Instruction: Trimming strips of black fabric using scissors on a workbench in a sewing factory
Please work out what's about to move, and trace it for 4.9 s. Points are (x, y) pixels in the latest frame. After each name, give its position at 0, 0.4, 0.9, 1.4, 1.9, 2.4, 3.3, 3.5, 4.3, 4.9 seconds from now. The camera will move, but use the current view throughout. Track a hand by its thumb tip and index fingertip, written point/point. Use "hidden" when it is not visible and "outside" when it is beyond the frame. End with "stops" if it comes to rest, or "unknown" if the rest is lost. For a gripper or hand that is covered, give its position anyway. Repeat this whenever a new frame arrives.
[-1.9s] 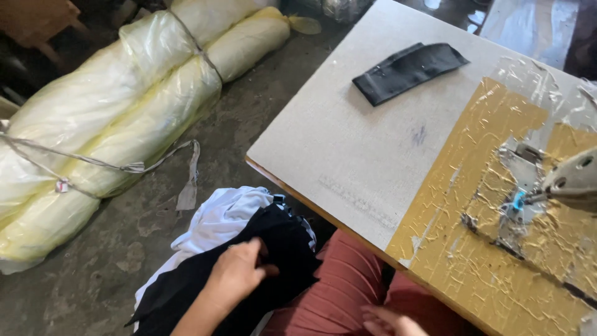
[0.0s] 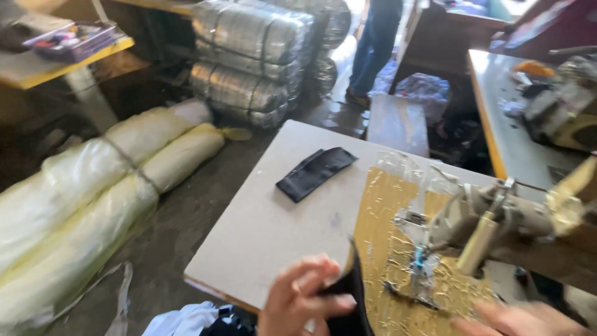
black fabric strip: (349, 297) (390, 314) (398, 317) (400, 306) (348, 274) (347, 277) (346, 273) (344, 268) (349, 269) (342, 271)
left hand: (318, 311)/(331, 285) outside/(369, 316) (371, 313)/(353, 307) (372, 281)/(355, 281) (316, 229)/(318, 228) (314, 231)/(318, 229) (316, 232)/(319, 230) (316, 233)/(320, 230) (340, 237)/(337, 222) (346, 245)/(339, 215)

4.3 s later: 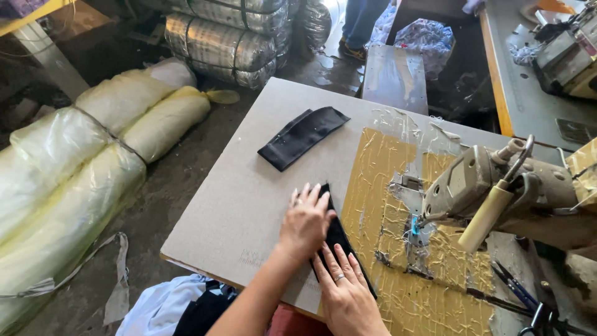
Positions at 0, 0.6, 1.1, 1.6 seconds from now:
black fabric strip: (338, 241) (331, 243) (337, 248) (313, 246)
left hand: (329, 207)/(326, 191) (336, 214)/(328, 182) (341, 228)/(326, 197) (327, 232)/(318, 200)
right hand: (328, 287)/(315, 255) (316, 308)/(324, 271) (325, 335)/(337, 287) (480, 322)/(522, 303)

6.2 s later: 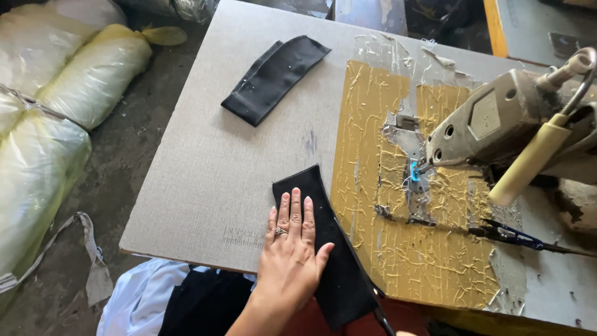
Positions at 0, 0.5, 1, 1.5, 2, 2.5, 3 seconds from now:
black fabric strip: (328, 247) (328, 247) (329, 253) (329, 251) (333, 270) (337, 274) (337, 278)

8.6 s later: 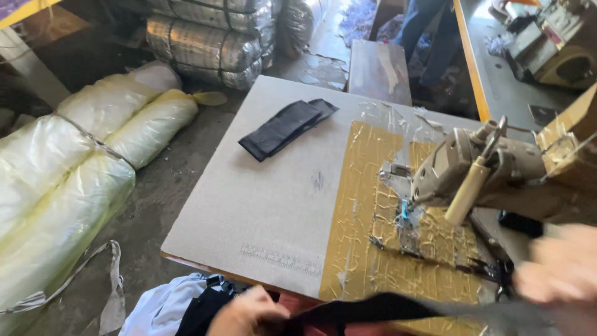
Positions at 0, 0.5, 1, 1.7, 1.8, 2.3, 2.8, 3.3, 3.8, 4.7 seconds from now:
left hand: (259, 287)/(271, 271) (251, 225)/(278, 204) (297, 216)/(295, 209) (352, 269)/(340, 265) (353, 267)/(328, 257) (354, 275)/(338, 270) (305, 192)/(315, 173) (299, 204)/(302, 191) (299, 202)/(303, 188) (330, 219)/(319, 188)

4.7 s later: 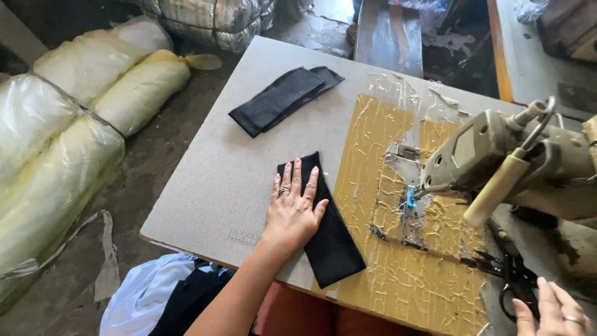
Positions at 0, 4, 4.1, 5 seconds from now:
black scissors: (515, 278) hidden hidden (368, 319)
left hand: (326, 203)/(316, 168) (327, 247)/(316, 205) (327, 250)/(317, 208) (329, 259)/(318, 215)

